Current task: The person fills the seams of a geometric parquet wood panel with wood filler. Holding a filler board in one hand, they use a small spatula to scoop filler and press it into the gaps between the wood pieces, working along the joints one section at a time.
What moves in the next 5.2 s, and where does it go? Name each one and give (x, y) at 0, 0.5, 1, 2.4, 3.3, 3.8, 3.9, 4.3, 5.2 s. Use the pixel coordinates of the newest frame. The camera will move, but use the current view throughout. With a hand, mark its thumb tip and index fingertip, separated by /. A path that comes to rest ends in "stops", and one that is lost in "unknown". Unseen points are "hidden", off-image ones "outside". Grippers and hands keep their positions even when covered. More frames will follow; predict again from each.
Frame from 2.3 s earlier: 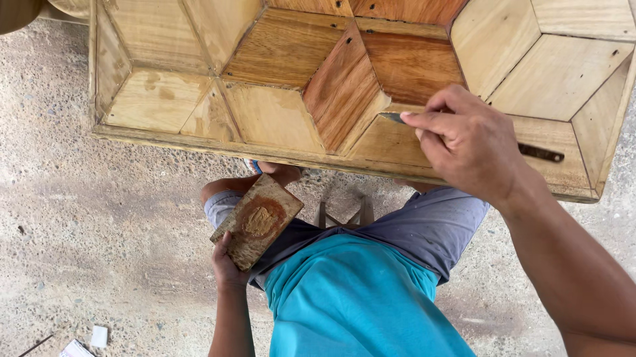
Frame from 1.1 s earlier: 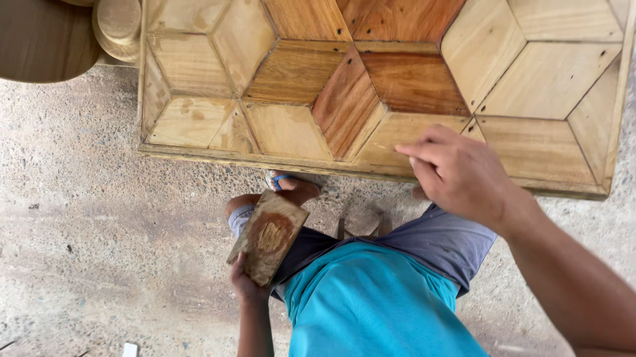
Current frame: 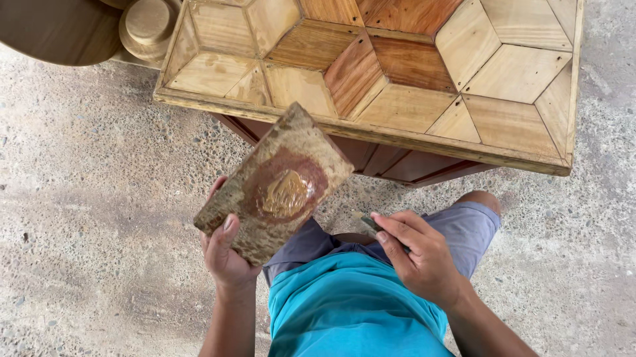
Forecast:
wooden board with filler paste: (275, 186) (289, 158) (278, 162) (272, 204) stops
thin metal spatula: (393, 239) (383, 191) (364, 203) (448, 154) (463, 156) (484, 159) (486, 162) (481, 180) (418, 207)
left hand: (234, 222)/(225, 177) (253, 198)/(236, 152) (241, 212)/(227, 172) (243, 201)/(249, 190) (243, 203)/(253, 192) (243, 204)/(255, 197) (243, 204)/(254, 197) (242, 205)/(253, 197) (244, 199)/(257, 192)
right hand: (381, 236)/(375, 217) (353, 186)/(341, 169) (337, 201)/(321, 181) (408, 145)/(397, 139) (419, 145)/(407, 139) (439, 155)/(425, 147) (439, 156)/(425, 148) (444, 169)/(434, 158) (407, 167)/(412, 154)

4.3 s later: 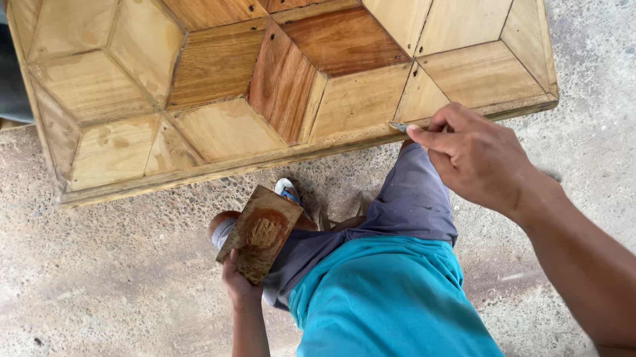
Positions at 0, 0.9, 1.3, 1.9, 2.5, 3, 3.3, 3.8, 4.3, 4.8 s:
thin metal spatula: (474, 151) (420, 210) (377, 215) (375, 214) (445, 204) (408, 219) (371, 222) (409, 210) (365, 220) (415, 190)
right hand: (430, 151)/(415, 140) (392, 169)/(391, 151) (345, 178)/(342, 163) (346, 182)/(339, 160) (417, 166)/(418, 140) (387, 177)/(385, 160) (346, 185)/(343, 169) (392, 165)/(387, 151) (346, 184)/(339, 171) (402, 182)/(395, 163)

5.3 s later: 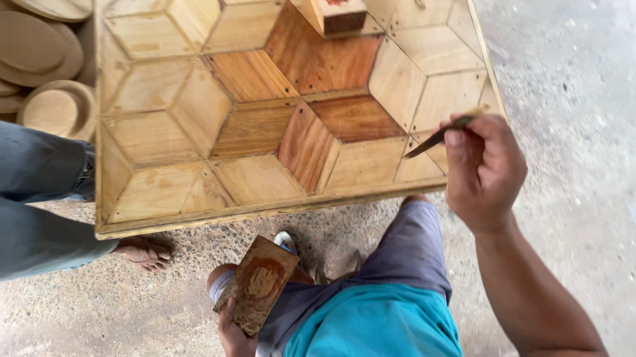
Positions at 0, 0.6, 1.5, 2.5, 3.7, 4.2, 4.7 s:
wooden board with filler paste: (257, 285) (258, 281) (268, 287) (274, 282) (266, 285) stops
thin metal spatula: (445, 133) (434, 57) (426, 52) (458, 154) (442, 168) (438, 175) (445, 182)
left hand: (229, 294)/(237, 280) (229, 290)/(237, 277) (234, 290)/(231, 271) (249, 287)/(248, 275) (237, 295)/(245, 285) stops
right hand: (452, 128)/(454, 123) (440, 49)/(442, 46) outside (437, 160)/(420, 151) (403, 165)/(391, 161) (401, 181)/(386, 175) (406, 182)/(393, 178)

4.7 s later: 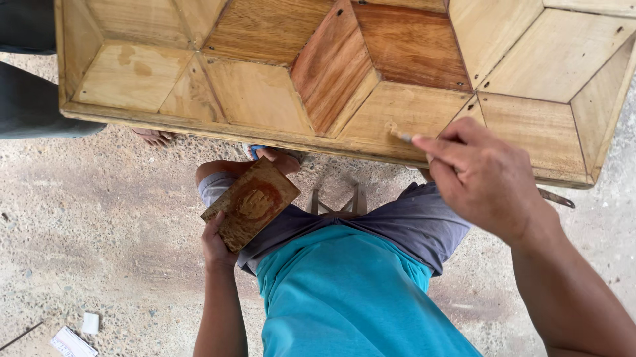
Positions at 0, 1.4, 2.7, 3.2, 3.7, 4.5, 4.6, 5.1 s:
wooden board with filler paste: (250, 203) (235, 234) (249, 241) (255, 209) (258, 191) (259, 203) stops
thin metal spatula: (483, 169) (448, 205) (416, 254) (523, 171) (604, 96) (492, 146) (507, 143) (512, 114)
left hand: (219, 206)/(232, 198) (195, 245)/(201, 214) (210, 279)/(198, 263) unknown
right hand: (435, 152)/(421, 141) (412, 189)/(395, 172) (383, 244)/(372, 225) (502, 165)/(492, 135) (577, 92)/(571, 70) (460, 143)/(443, 91) (463, 134)/(444, 104) (462, 102)/(447, 89)

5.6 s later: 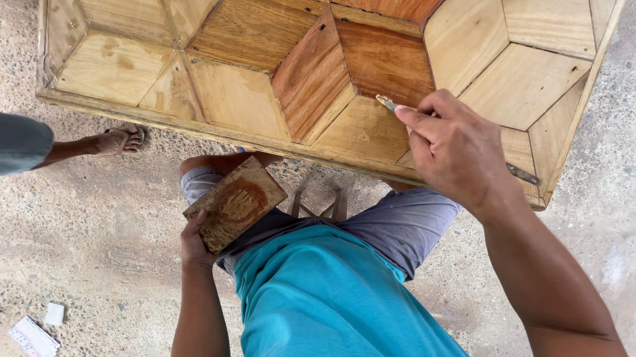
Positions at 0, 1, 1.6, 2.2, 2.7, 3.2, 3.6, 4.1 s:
wooden board with filler paste: (236, 203) (238, 203) (233, 218) (233, 218) (240, 207) (241, 203) (236, 201) (235, 201)
thin metal spatula: (458, 139) (430, 35) (409, 36) (415, 46) (479, 142) (476, 148) (484, 151) (507, 161)
left hand: (203, 203)/(216, 195) (206, 203)/(219, 192) (200, 224)/(209, 212) (201, 224)/(211, 209) (203, 209)/(212, 189) (205, 195)/(221, 176) (203, 184)/(224, 180) (205, 185)/(224, 179)
right hand: (414, 125)/(402, 118) (421, 61)/(393, 81) (409, 58)/(393, 78) (433, 60)/(415, 75) (440, 132)/(427, 120) (430, 134)/(415, 127) (438, 136)/(422, 129) (447, 142)/(434, 138)

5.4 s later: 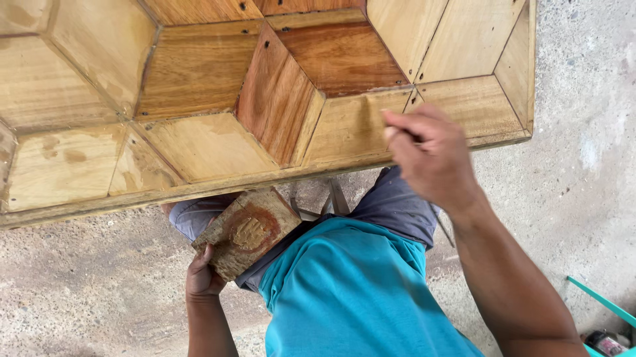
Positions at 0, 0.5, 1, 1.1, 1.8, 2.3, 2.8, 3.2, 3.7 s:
thin metal spatula: (415, 159) (432, 170) (398, 175) (441, 168) (431, 168) (461, 159) (486, 131) (482, 152) (491, 135)
right hand: (391, 127)/(385, 116) (409, 125)/(403, 117) (394, 125)/(386, 114) (412, 119)/(403, 108) (419, 137)/(416, 118) (440, 130)/(430, 116) (445, 121)/(426, 113) (439, 138)/(423, 133) (442, 128)/(425, 118)

